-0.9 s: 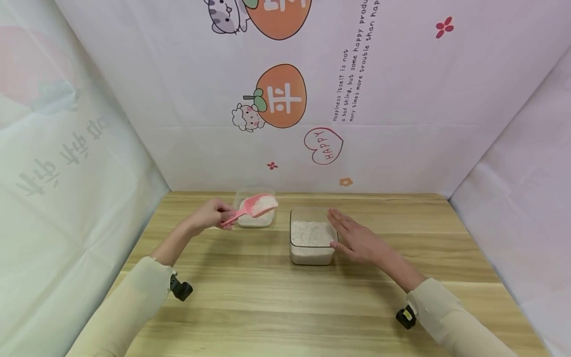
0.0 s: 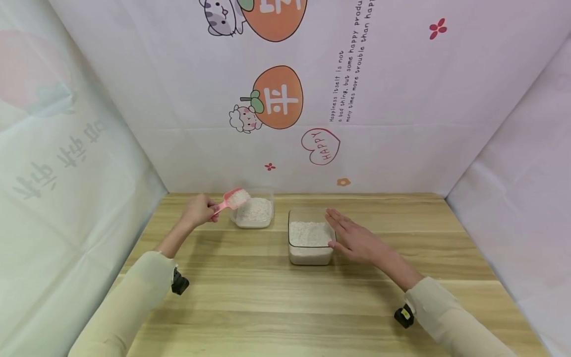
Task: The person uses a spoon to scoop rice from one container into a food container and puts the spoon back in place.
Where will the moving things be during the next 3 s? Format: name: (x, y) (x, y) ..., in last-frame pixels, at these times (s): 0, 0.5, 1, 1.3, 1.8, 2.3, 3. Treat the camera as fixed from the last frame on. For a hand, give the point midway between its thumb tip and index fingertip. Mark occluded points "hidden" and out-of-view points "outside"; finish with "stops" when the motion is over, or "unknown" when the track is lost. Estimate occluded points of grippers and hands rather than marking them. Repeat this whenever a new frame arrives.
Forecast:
pink plastic scoop: (232, 201) (234, 200) (237, 199) (239, 201) (242, 201) (245, 202) (249, 202)
left hand: (224, 211) (226, 209) (228, 210) (230, 210) (230, 213) (230, 214) (236, 214)

